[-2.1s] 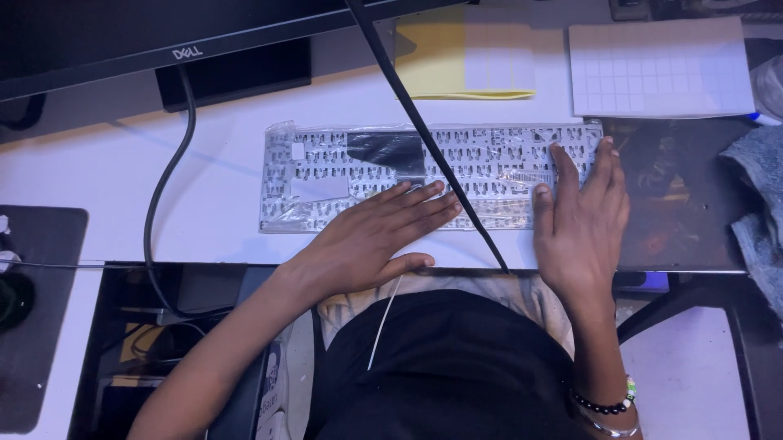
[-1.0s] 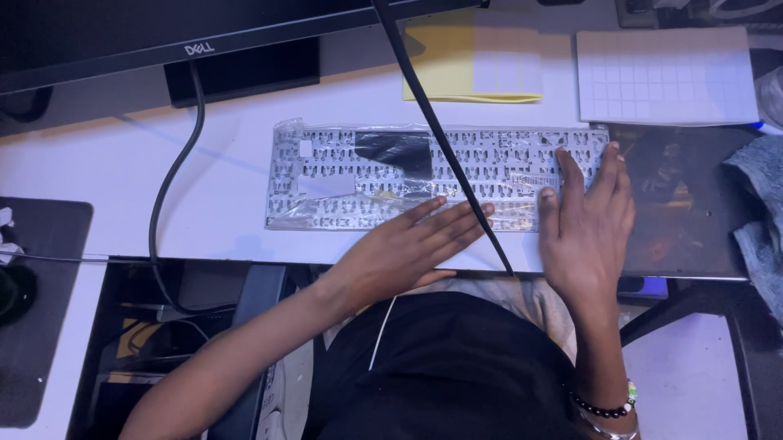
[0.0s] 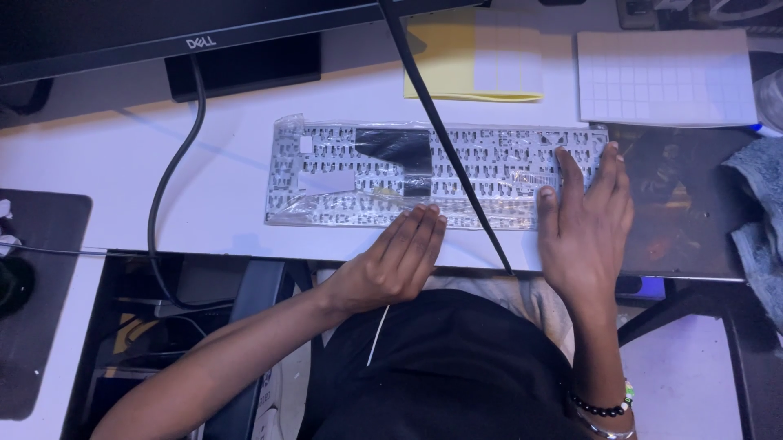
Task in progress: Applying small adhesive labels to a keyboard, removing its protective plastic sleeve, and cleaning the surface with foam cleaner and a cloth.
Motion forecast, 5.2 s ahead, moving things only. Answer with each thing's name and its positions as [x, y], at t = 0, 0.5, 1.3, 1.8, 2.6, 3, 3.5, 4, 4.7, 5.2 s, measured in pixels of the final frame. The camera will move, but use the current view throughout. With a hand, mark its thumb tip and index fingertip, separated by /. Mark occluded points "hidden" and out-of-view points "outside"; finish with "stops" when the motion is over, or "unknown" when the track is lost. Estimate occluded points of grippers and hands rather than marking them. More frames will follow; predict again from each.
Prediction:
folded yellow label sheet: [473, 61] [473, 61] [473, 61] [473, 61] [489, 66] [495, 68] [488, 79] [481, 80] [475, 73] [475, 73]
small white adhesive label: hidden hidden hidden hidden hidden hidden hidden [494, 56] [497, 75] [491, 80]
left hand: [429, 236]/[440, 218] [432, 240]/[444, 217] [434, 233]/[445, 214] [451, 209]/[452, 183] [482, 101]/[491, 73] [496, 95]/[475, 88] [465, 82]/[491, 81] [488, 43]/[487, 32] [495, 65]/[489, 74] [477, 87]/[471, 86]

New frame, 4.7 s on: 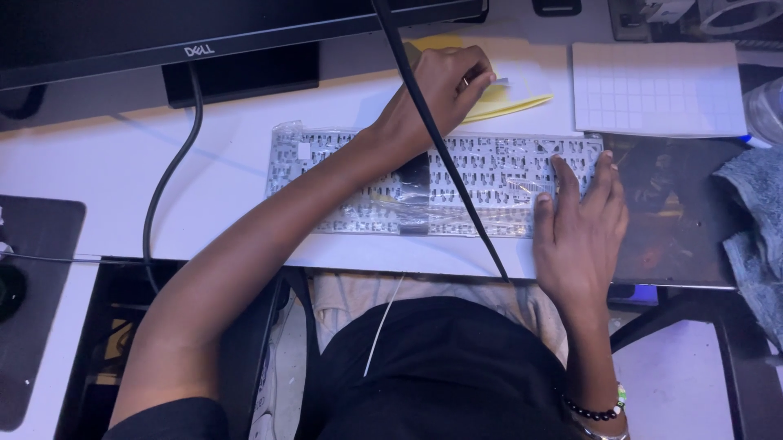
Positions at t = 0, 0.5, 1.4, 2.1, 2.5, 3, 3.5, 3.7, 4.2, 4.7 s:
small white adhesive label: [494, 83] [489, 89] [440, 204] [444, 206] [439, 202] [435, 200] [428, 196] hidden hidden hidden
left hand: [492, 74]/[486, 82] [474, 95]/[468, 94] [426, 201]/[428, 194] [425, 209]/[422, 189] [434, 225]/[458, 217] [461, 281]/[463, 223] [458, 277]/[466, 215] stops

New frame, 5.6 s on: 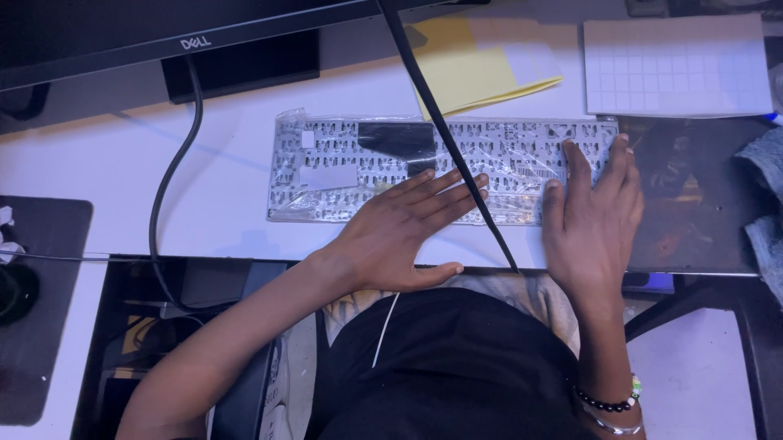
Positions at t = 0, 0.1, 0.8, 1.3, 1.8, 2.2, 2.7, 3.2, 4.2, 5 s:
left hand: [460, 270]/[477, 200] [460, 270]/[479, 199] [465, 270]/[486, 195] [463, 271]/[485, 195] [472, 269]/[489, 191] [504, 283]/[540, 202] [477, 102]/[499, 54] [489, 58]/[486, 20] [492, 49]/[496, 1] [475, 64]/[486, 22]
right hand: [559, 182]/[569, 144] [560, 182]/[570, 144] [555, 184]/[571, 143] [612, 203]/[609, 197] [576, 205]/[581, 196] stops

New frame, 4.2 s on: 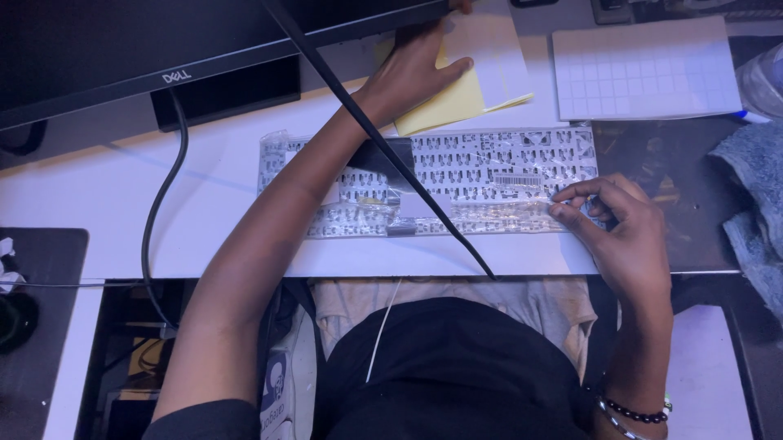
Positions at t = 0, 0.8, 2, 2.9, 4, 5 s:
small white adhesive label: hidden hidden [453, 52] hidden [611, 165] [559, 200]
left hand: [467, 62]/[467, 17] [452, 76]/[460, 36] [450, 55]/[452, 29] [502, 89]/[516, 101] [589, 178]/[595, 147] [559, 137]/[574, 117]
right hand: [555, 208]/[556, 202] [555, 208]/[557, 203] [556, 208]/[555, 203] [554, 209]/[551, 203] [632, 182]/[638, 180] [571, 213]/[581, 216]

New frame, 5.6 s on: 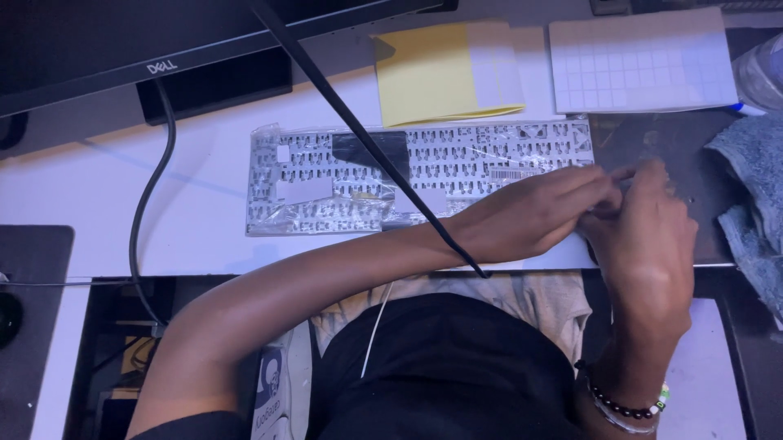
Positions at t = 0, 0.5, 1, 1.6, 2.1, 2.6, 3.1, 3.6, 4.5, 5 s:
left hand: [582, 210]/[609, 211] [539, 255]/[567, 203] [536, 247]/[566, 201] [536, 247]/[563, 196] stops
right hand: [590, 208]/[621, 184] [570, 210]/[596, 203] [574, 228]/[571, 204] [565, 227]/[567, 211] [564, 218]/[572, 200] [552, 229]/[561, 199] [546, 225]/[563, 200] stops

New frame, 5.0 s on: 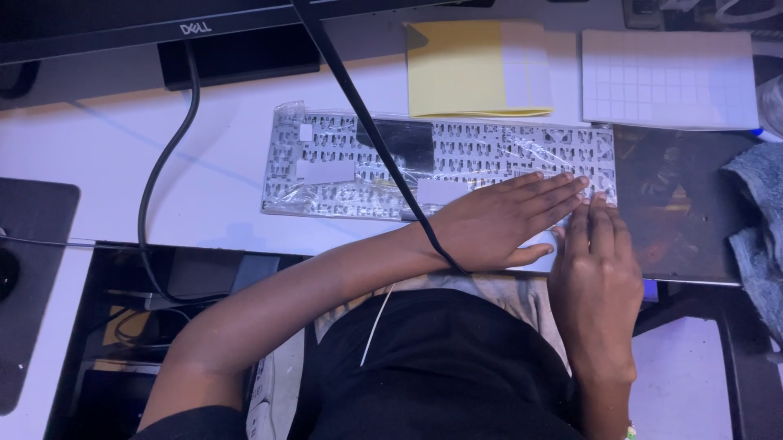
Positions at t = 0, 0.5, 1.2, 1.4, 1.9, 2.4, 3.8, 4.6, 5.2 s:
keyboard in clear plastic sleeve: [439, 167] [439, 167] [439, 167] [439, 167] [439, 167] [442, 176] [452, 158] [413, 188] [276, 160]
left hand: [552, 250]/[581, 196] [551, 250]/[581, 197] [553, 249]/[581, 196] [551, 250]/[581, 197] [455, 188]/[484, 160] [301, 179]/[266, 188] [258, 101]/[257, 93] [185, 178]/[158, 142] [149, 186]/[129, 190]
right hand: [563, 229]/[581, 204] [566, 228]/[581, 205] [564, 230]/[581, 204] [566, 231]/[580, 205] [590, 249]/[594, 205] [587, 259]/[617, 199] [654, 169]/[677, 150] [573, 187]/[577, 149] [427, 185]/[417, 120]

